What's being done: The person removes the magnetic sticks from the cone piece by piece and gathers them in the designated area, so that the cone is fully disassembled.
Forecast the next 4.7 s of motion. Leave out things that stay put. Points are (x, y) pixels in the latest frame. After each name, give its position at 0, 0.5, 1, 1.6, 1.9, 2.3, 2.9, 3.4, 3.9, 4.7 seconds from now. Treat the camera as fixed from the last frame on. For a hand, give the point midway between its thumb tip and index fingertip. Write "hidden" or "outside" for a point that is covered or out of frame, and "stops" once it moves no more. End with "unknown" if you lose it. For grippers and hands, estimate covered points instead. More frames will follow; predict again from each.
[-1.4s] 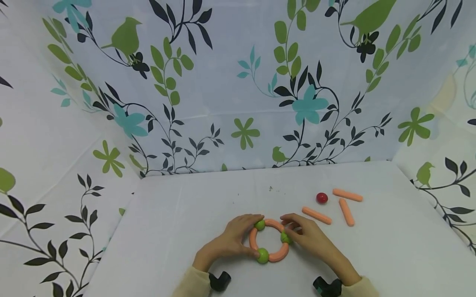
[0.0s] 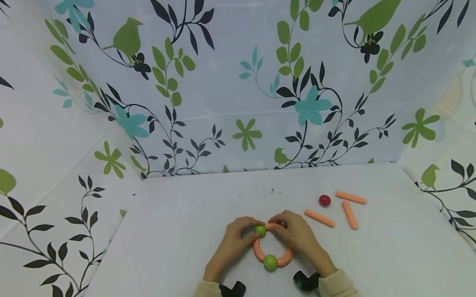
green magnetic ball: hidden hidden (288, 238) (288, 239) (287, 244) (285, 249) (282, 248) (280, 246) stops
green magnetic ball: (270, 262) (268, 265) (266, 263) (270, 265) (265, 266) (260, 265) (257, 266) stops
curved orange magnetic stick: (286, 259) (284, 261) (283, 259) (284, 259) (280, 263) (276, 266) (273, 265) stops
curved orange magnetic stick: (257, 249) (256, 250) (255, 250) (254, 239) (253, 238) (252, 238) (249, 238) stops
left hand: (257, 229) (257, 230) (257, 230) (272, 266) (267, 268) (264, 268) (260, 268) stops
right hand: (264, 226) (268, 221) (277, 224) (280, 232) (281, 237) (280, 242) stops

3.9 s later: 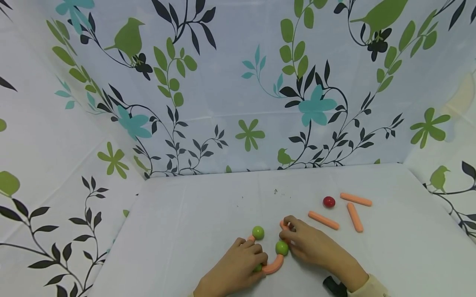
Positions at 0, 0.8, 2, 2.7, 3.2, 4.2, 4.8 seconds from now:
curved orange magnetic stick: (284, 226) (285, 228) (303, 228) (312, 227) (314, 228) (318, 230) (318, 230)
right hand: (279, 242) (283, 243) (300, 230) (309, 227) (296, 228) (278, 250) (277, 250)

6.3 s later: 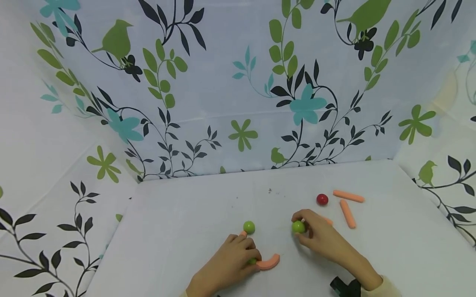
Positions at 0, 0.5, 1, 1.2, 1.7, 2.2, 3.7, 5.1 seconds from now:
green magnetic ball: (298, 227) (329, 209) (326, 217) stops
green magnetic ball: (252, 262) (250, 259) (249, 258) (249, 258) (249, 257) (250, 256) (247, 255) (233, 244)
curved orange magnetic stick: (269, 264) (268, 261) (267, 261) (266, 260) (266, 260) (263, 260) (270, 255) (288, 248)
straight orange magnetic stick: (327, 221) (327, 221) (312, 221) stops
left hand: (257, 265) (255, 262) (254, 262) (253, 262) (250, 261) (249, 257) (247, 256) (233, 244)
right hand: (291, 227) (320, 211) (319, 218) (318, 219) (294, 225) (259, 253) (264, 254) (279, 248)

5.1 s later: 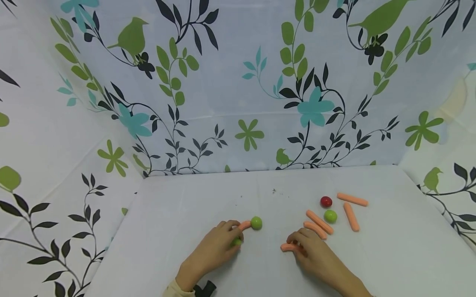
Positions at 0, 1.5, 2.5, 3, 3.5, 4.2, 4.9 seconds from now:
green magnetic ball: (256, 223) (263, 241) (267, 245) (268, 244) (269, 236) (270, 229) (273, 224)
curved orange magnetic stick: (292, 247) hidden (312, 234) stops
curved orange magnetic stick: (244, 226) (251, 235) (253, 244) stops
left hand: (237, 242) (236, 247) (245, 246) (245, 248) (245, 247) (245, 247) (250, 245)
right hand: (283, 248) (278, 235) (256, 246) (257, 248) (258, 236) (262, 226) (265, 224)

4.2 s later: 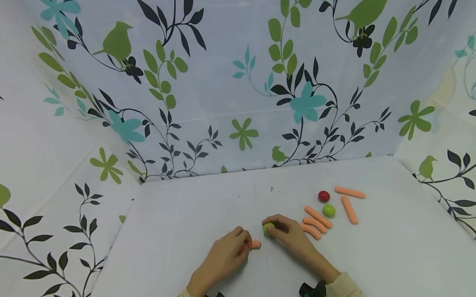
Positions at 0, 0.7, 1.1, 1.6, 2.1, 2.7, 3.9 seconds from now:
green magnetic ball: (269, 228) (271, 222) (278, 213) (286, 207) stops
green magnetic ball: hidden hidden hidden hidden (237, 258) (236, 258) (239, 244)
left hand: (244, 247) (249, 245) (249, 245) (245, 248) (237, 256) (235, 259) (239, 243)
right hand: (260, 225) (263, 223) (272, 213) (280, 207) (283, 204) (282, 204) (250, 234)

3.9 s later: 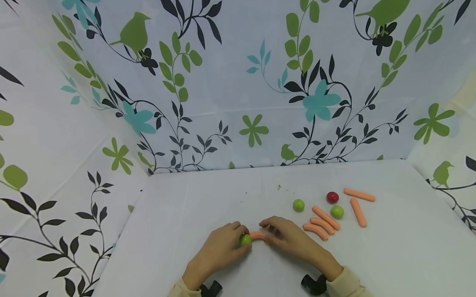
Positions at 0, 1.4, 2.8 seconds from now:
green magnetic ball: (245, 240) (247, 222) (267, 218)
curved orange magnetic stick: (259, 236) (271, 234) (274, 235)
left hand: (246, 240) (247, 223) (265, 219)
right hand: (257, 231) (264, 233) (279, 230)

